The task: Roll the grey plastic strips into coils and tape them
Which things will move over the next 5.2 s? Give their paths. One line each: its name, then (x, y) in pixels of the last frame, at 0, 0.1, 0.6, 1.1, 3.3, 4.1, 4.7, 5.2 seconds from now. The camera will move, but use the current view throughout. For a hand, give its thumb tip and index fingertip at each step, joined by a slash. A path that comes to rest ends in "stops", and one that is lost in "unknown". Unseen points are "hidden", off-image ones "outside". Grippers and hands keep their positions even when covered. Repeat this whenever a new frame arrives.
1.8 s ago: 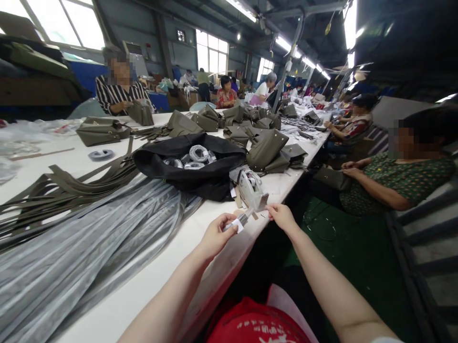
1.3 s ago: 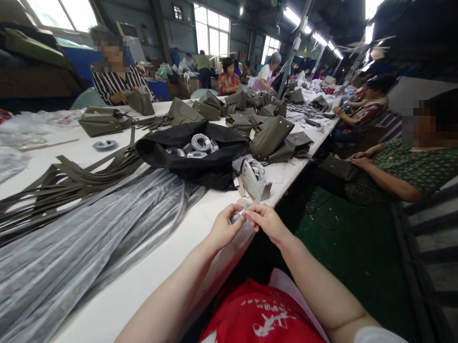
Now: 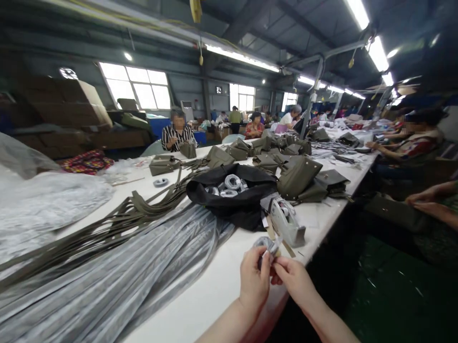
coiled grey plastic strip: (266, 250) (266, 249) (277, 255) (232, 184) stops
grey plastic strip: hidden hidden hidden hidden (278, 263) (259, 251) (274, 263) (270, 260)
left hand: (267, 255)/(270, 253) (264, 251)/(267, 254) (279, 259)/(277, 258) (249, 203)/(248, 195) unknown
right hand: (269, 261)/(270, 273) (266, 261)/(268, 274) (269, 261)/(276, 274) (281, 270)/(277, 273) (283, 279)/(281, 295) (277, 286)/(271, 296) (287, 268)/(282, 276) (283, 270)/(278, 276)

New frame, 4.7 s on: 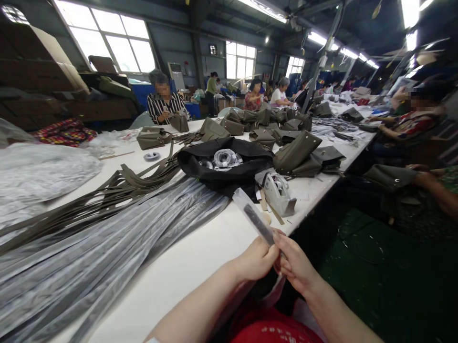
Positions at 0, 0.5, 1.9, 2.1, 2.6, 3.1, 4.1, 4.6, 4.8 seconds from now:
grey plastic strip: (263, 230) (260, 227) (265, 229) (248, 215) (212, 203) (260, 228) (270, 246) (268, 234) (274, 250)
left hand: (282, 244)/(289, 241) (266, 223)/(275, 235) (256, 230)/(260, 240) (243, 214)/(248, 208) (196, 197)/(198, 187) (247, 225)/(251, 230) (268, 226)/(286, 256) (280, 245)/(270, 252) (273, 229)/(284, 262)
right hand: (274, 234)/(270, 240) (271, 235)/(266, 240) (287, 261)/(287, 235) (262, 248)/(258, 251) (252, 263)/(254, 257) (335, 223)/(327, 239) (274, 248)/(266, 233) (301, 229)/(297, 236) (286, 254)/(276, 236)

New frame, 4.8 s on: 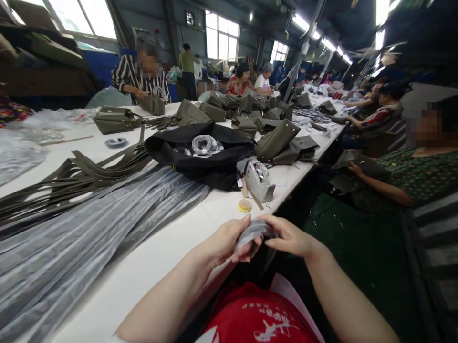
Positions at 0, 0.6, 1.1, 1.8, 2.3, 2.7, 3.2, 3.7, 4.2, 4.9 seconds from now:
grey plastic strip: (253, 234) (244, 219) (212, 195) (244, 234) (245, 230) (241, 225) (232, 219) (208, 232) stops
brown cardboard strip: hidden hidden hidden hidden (245, 189) (245, 189) (245, 189) (227, 234) (213, 240) (211, 229)
white paper strip: hidden hidden hidden hidden hidden hidden hidden (247, 233) (236, 236) (227, 232)
left hand: (251, 215)/(261, 244) (253, 224)/(241, 233) (201, 184)/(217, 187) (248, 218)/(249, 242) (244, 211)/(249, 211) (242, 212)/(247, 211) (232, 207)/(233, 205) (201, 215)/(205, 215) stops
right hand: (264, 237)/(255, 220) (275, 221)/(272, 227) (246, 246)/(244, 252) (259, 224)/(262, 235) (245, 227)/(245, 225) (245, 217)/(245, 220) (263, 200)/(261, 203) (244, 232)/(242, 229) (235, 238)/(232, 239) (230, 233)/(232, 240)

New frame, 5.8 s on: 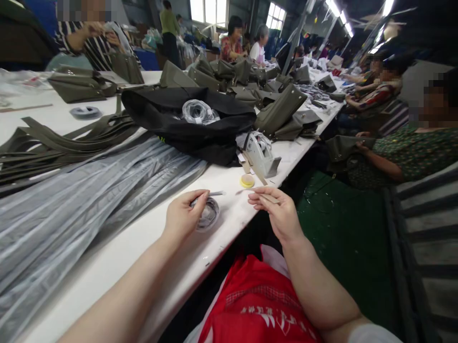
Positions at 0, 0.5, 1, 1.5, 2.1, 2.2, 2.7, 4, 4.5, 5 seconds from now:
grey plastic strip: (206, 212) (213, 220) (215, 226) (212, 224) (212, 224) (210, 218) (219, 223) (214, 215) (231, 229) (236, 229)
brown cardboard strip: (256, 193) (251, 202) (227, 183) (228, 193) (230, 230) (230, 222) (214, 194) hidden (216, 195) (216, 195)
white paper strip: (263, 196) (256, 205) (234, 183) (234, 179) (233, 185) (229, 178) (218, 168) (213, 213) (233, 204) (238, 207)
left hand: (207, 194)/(207, 194) (217, 201)/(218, 200) (221, 206)/(226, 206) (216, 201)/(221, 203) (216, 198)/(219, 202) (211, 195)/(214, 198) (220, 200)/(223, 205) (211, 192)/(216, 192) (236, 216)/(237, 222) (237, 216)/(240, 221)
right hand: (260, 198)/(257, 189) (265, 200)/(250, 200) (230, 187)/(223, 184) (230, 179)/(226, 185) (235, 168)/(230, 167) (232, 165)/(226, 166) (218, 161)/(213, 165) (221, 219)/(210, 214) (235, 199)/(234, 209) (234, 208)/(235, 211)

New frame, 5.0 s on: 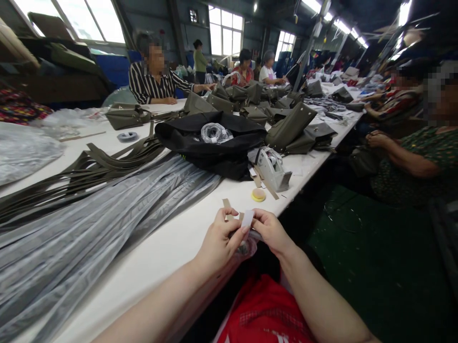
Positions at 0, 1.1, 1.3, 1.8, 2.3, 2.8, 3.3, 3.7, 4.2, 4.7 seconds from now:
grey plastic strip: (245, 242) (247, 252) (243, 247) (244, 229) (241, 219) (240, 219) (236, 215) (237, 222) (240, 218) (240, 218)
white paper strip: (248, 220) (248, 238) (243, 236) (238, 225) (236, 221) (237, 221) (234, 217) (236, 221) stops
left hand: (247, 228)/(250, 234) (255, 247)/(250, 229) (252, 247)/(247, 239) (242, 223)/(244, 220) (240, 218)/(242, 213) (240, 219)/(241, 212) (238, 218)/(235, 208) (241, 225)/(243, 213) (241, 223)/(240, 212) (240, 223)/(237, 214)
right hand: (244, 221)/(246, 223) (248, 235)/(251, 237) (248, 231)/(246, 235) (257, 221)/(246, 210) (285, 167)/(282, 172) (287, 187)/(288, 192) (245, 220)/(241, 225) (240, 218)/(236, 225) (245, 223)/(241, 231) (241, 224)/(240, 233)

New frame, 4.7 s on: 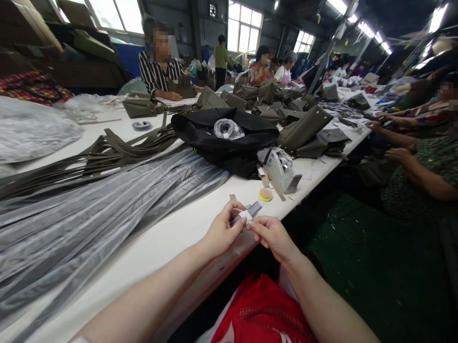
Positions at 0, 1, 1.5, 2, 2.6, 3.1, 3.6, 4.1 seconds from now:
grey plastic strip: (245, 215) (248, 221) (240, 253) (235, 254) (228, 129) (223, 137) stops
brown cardboard strip: (233, 203) (233, 203) (233, 203) (233, 203) (233, 203) (233, 203) (254, 202) (260, 203)
white paper strip: (245, 216) (245, 224) (248, 235) (246, 239) hidden hidden hidden hidden
left hand: (248, 219)/(245, 211) (239, 213)/(246, 212) (242, 213)/(244, 212) (243, 210)/(238, 207) (229, 129)/(231, 119) (228, 199)/(230, 196) (177, 189)/(174, 184) (177, 190)/(169, 184)
right hand: (249, 221)/(247, 230) (240, 228)/(240, 238) (239, 243)/(236, 230) (239, 245)/(236, 233) (273, 224)/(266, 219) (255, 233)/(249, 222) (252, 221)/(244, 212) (255, 224)/(250, 220)

